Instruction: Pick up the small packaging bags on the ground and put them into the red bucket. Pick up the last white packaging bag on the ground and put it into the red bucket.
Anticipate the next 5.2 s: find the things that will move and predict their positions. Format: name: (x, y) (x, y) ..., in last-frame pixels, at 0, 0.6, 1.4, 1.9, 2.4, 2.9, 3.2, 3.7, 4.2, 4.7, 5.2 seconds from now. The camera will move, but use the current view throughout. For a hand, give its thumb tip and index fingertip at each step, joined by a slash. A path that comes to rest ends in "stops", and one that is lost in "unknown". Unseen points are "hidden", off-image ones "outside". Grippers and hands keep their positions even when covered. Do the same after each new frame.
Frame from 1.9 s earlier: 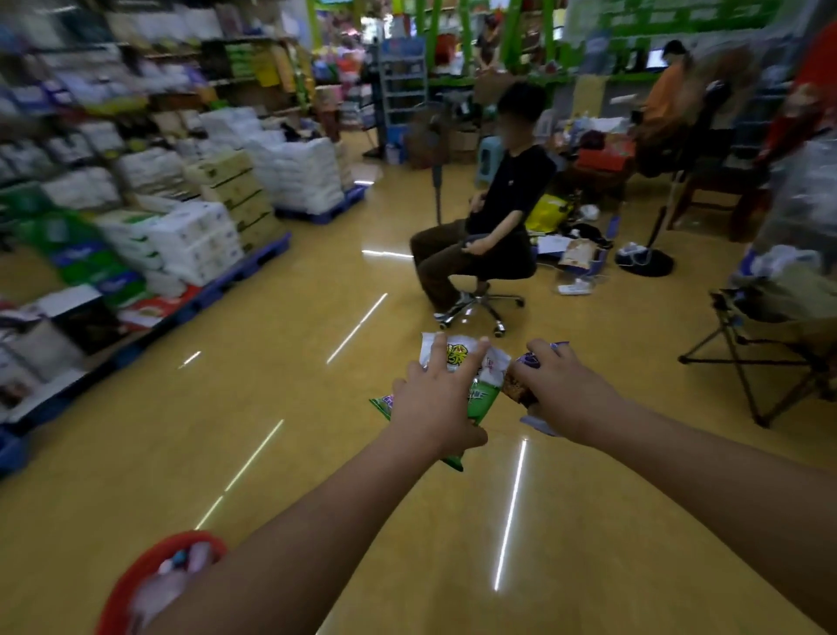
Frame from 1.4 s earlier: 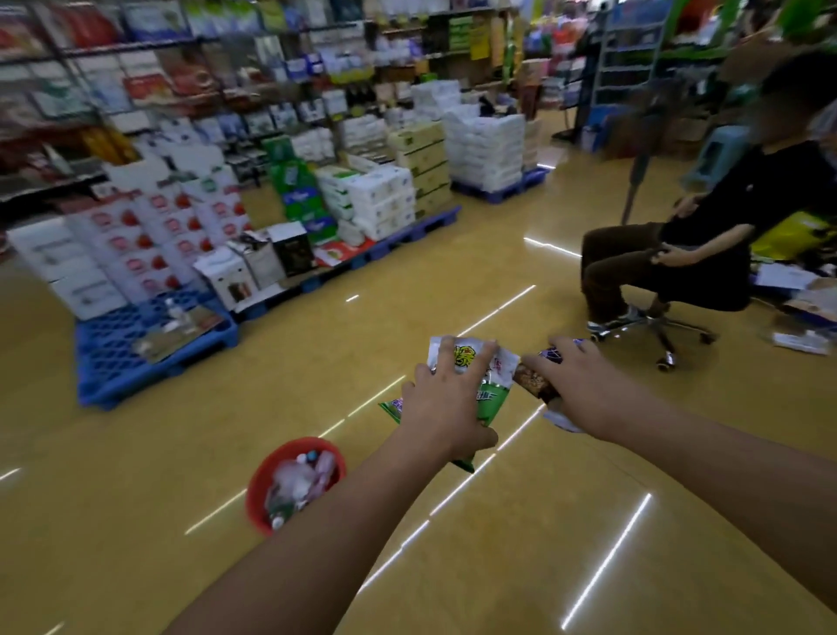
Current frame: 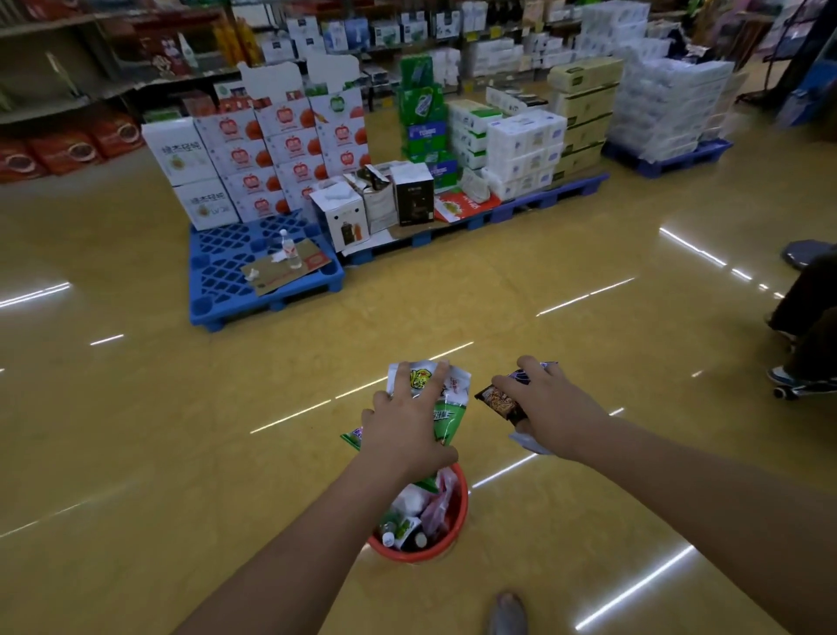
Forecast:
green and white snack bag: (422, 414) (399, 363) (388, 434) (398, 465) (401, 458) (404, 444) (404, 444) (404, 444) hidden hidden hidden
small dark snack bag: (513, 397) (453, 356) (421, 438) (418, 470) (417, 468) (424, 451) (424, 451) (424, 451) hidden hidden hidden
left hand: (454, 452)/(445, 357) (426, 398)/(406, 335) (409, 454)/(392, 413) (413, 478)/(399, 453) (412, 468)/(398, 448) (426, 417)/(414, 395) (438, 385)/(422, 359) (470, 312)/(452, 282) (498, 281)/(498, 234) (594, 304)/(620, 245) (832, 513)/outside
right hand: (518, 415)/(494, 376) (461, 370)/(438, 346) (424, 449)/(413, 429) (421, 476)/(414, 454) (416, 476)/(413, 447) (423, 426)/(421, 401) (440, 389)/(436, 360) (469, 327)/(466, 290) (492, 305)/(505, 257) (585, 329)/(617, 273) (798, 521)/outside

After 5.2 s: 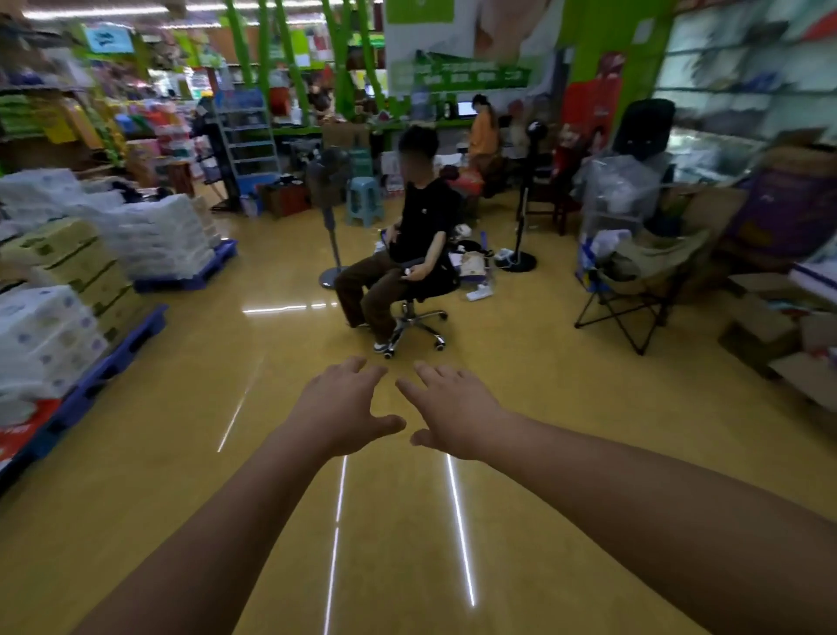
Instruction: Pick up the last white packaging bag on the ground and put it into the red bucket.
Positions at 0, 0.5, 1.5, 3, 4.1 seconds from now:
left hand: (406, 420)/(390, 360) (586, 445)/(557, 374) outside outside (814, 584)/(814, 560)
right hand: (410, 432)/(397, 371) (602, 450)/(589, 381) outside outside outside

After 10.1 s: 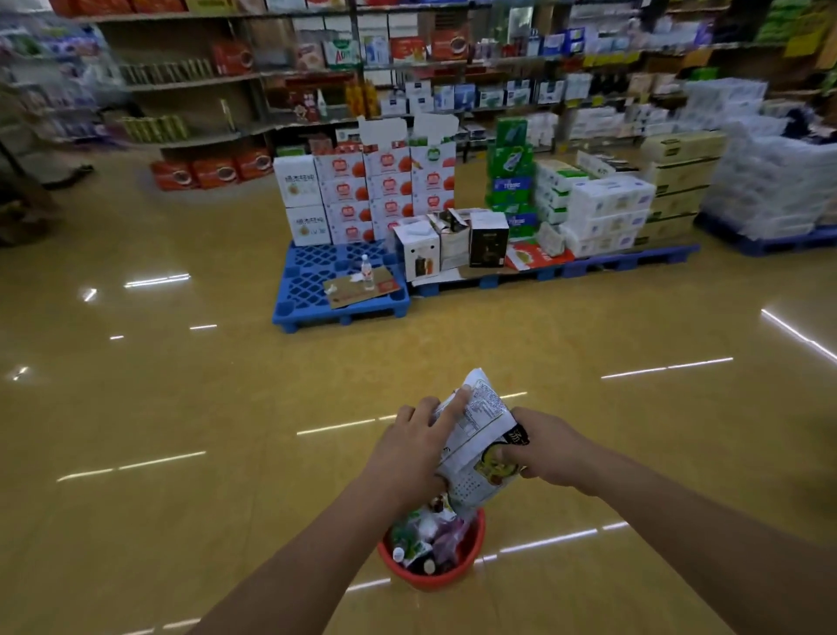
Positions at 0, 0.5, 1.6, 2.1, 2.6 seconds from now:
white snack bag with black and yellow label: (477, 441) (422, 394) (428, 492) (425, 523) (427, 534)
left hand: (448, 474)/(465, 382) (398, 420)/(412, 349) (415, 521)/(415, 466) (424, 555)/(417, 508) (439, 576)/(428, 533)
right hand: (499, 452)/(495, 432) (435, 401)/(438, 390) (436, 494)/(438, 488) (434, 526)/(442, 516) (450, 534)/(450, 524)

